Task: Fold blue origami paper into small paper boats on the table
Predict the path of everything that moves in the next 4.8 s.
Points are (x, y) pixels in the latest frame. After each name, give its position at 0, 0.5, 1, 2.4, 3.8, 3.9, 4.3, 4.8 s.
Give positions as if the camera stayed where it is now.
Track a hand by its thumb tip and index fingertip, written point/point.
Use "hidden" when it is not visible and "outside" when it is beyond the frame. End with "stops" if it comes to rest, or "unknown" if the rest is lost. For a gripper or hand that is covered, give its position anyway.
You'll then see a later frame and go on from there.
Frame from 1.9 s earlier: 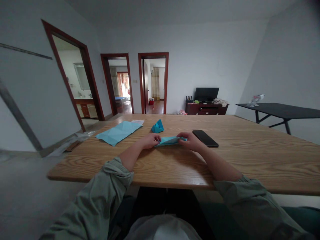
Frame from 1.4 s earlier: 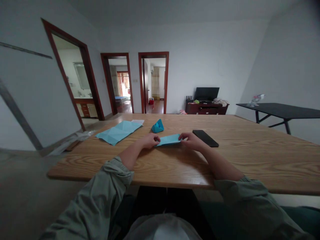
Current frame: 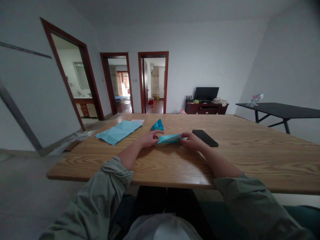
light blue folded origami paper: (169, 139) (171, 139) (167, 130) (169, 122) (171, 126) (171, 127) (170, 127) (171, 132)
left hand: (159, 141)/(164, 135) (165, 141)/(163, 142) (160, 132)/(160, 134) (156, 123)/(153, 120) (158, 131)/(158, 130) (160, 134)/(160, 132) (157, 127)/(159, 130) (160, 135)/(159, 128)
right hand: (179, 140)/(180, 140) (179, 137)/(179, 136) (182, 136)/(180, 132) (182, 131)/(182, 132) (183, 135)/(179, 132) (183, 135)/(179, 132) (183, 130)/(179, 131) (181, 136)/(180, 126)

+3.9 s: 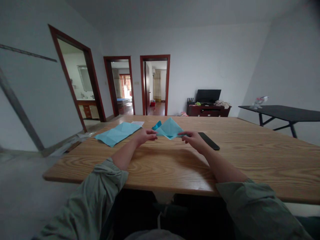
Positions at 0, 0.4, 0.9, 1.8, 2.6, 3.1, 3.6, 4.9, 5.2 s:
light blue folded origami paper: (170, 129) (169, 129) (169, 134) (167, 131) (168, 138) (169, 141) (174, 138) (168, 131) (167, 130)
left hand: (158, 136)/(158, 134) (155, 129)/(158, 132) (158, 137)/(157, 130) (156, 134)/(156, 133) (158, 137)/(158, 136) (161, 144)/(161, 144) (165, 150)/(169, 141) (158, 132)/(156, 125) (156, 130)/(157, 126)
right hand: (182, 138)/(178, 135) (182, 133)/(178, 134) (180, 138)/(179, 129) (182, 136)/(181, 135) (179, 139)/(180, 137) (174, 145)/(174, 145) (176, 141)/(176, 142) (180, 135)/(181, 132) (180, 134)/(178, 134)

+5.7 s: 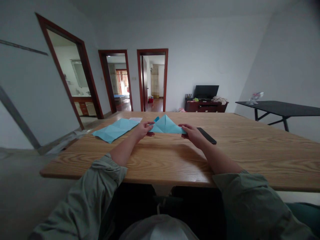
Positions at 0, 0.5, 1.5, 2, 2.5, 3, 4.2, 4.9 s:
light blue folded origami paper: (166, 126) (164, 125) (164, 123) (166, 125) (164, 132) (167, 139) (163, 140) (164, 138)
left hand: (155, 125)/(155, 123) (154, 124)/(153, 122) (153, 122)/(153, 121) (154, 124)/(154, 121) (156, 135)/(154, 136) (162, 142)/(164, 135) (158, 144)/(161, 137) (156, 138)/(159, 137)
right hand: (181, 127)/(178, 127) (179, 129)/(183, 130) (178, 129)/(180, 131) (179, 128)/(178, 129) (178, 132)/(178, 134) (177, 140)/(177, 140) (166, 144)/(165, 136) (166, 145)/(166, 133)

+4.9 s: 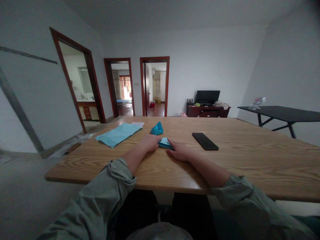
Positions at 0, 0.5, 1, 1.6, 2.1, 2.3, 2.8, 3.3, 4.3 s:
light blue folded origami paper: (165, 143) (168, 140) (171, 129) (168, 136) (168, 136) (168, 137) (164, 144) (166, 140) (169, 148)
left hand: (158, 143)/(161, 142) (165, 137)/(167, 137) (170, 130)/(168, 119) (162, 132)/(166, 126) (162, 134)/(165, 130) (160, 136)/(166, 129) (165, 137)/(162, 128) (164, 134)/(161, 126) (170, 156)/(170, 143)
right hand: (167, 151)/(167, 138) (171, 143)/(170, 136) (171, 132)/(167, 131) (175, 134)/(170, 127) (176, 136)/(170, 130) (176, 137)/(170, 131) (172, 141)/(164, 137) (169, 138)/(169, 135) (171, 146)/(169, 139)

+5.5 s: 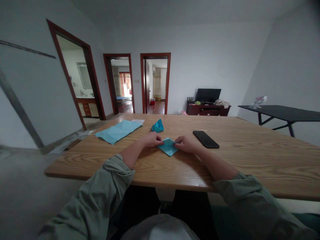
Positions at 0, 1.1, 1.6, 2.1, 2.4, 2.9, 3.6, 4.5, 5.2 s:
light blue folded origami paper: (169, 147) (170, 147) (170, 147) (170, 147) (169, 147) (169, 146) (169, 129) (170, 141) (169, 142)
left hand: (164, 144)/(161, 145) (163, 144)/(163, 145) (166, 145)/(167, 143) (168, 146)/(169, 143) (170, 146)/(167, 134) (171, 142)/(170, 139) (166, 131)/(164, 131) (164, 146)/(166, 144) (164, 142)/(168, 137)
right hand: (174, 145)/(176, 147) (178, 144)/(177, 143) (177, 143)/(173, 143) (175, 145)/(175, 140) (174, 146)/(174, 142) (172, 142)/(174, 143) (182, 128)/(179, 126) (177, 147)/(172, 145) (176, 143)/(173, 140)

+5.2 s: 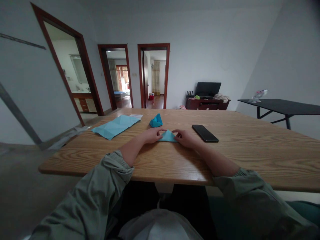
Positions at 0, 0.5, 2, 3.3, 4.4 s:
left hand: (163, 137)/(167, 132) (162, 140)/(163, 139) (168, 139)/(167, 134) (170, 134)/(167, 137) (166, 138)/(163, 138)
right hand: (175, 137)/(172, 134) (174, 139)/(172, 139) (171, 139)/(171, 139) (170, 138)/(172, 141) (172, 137)/(175, 141)

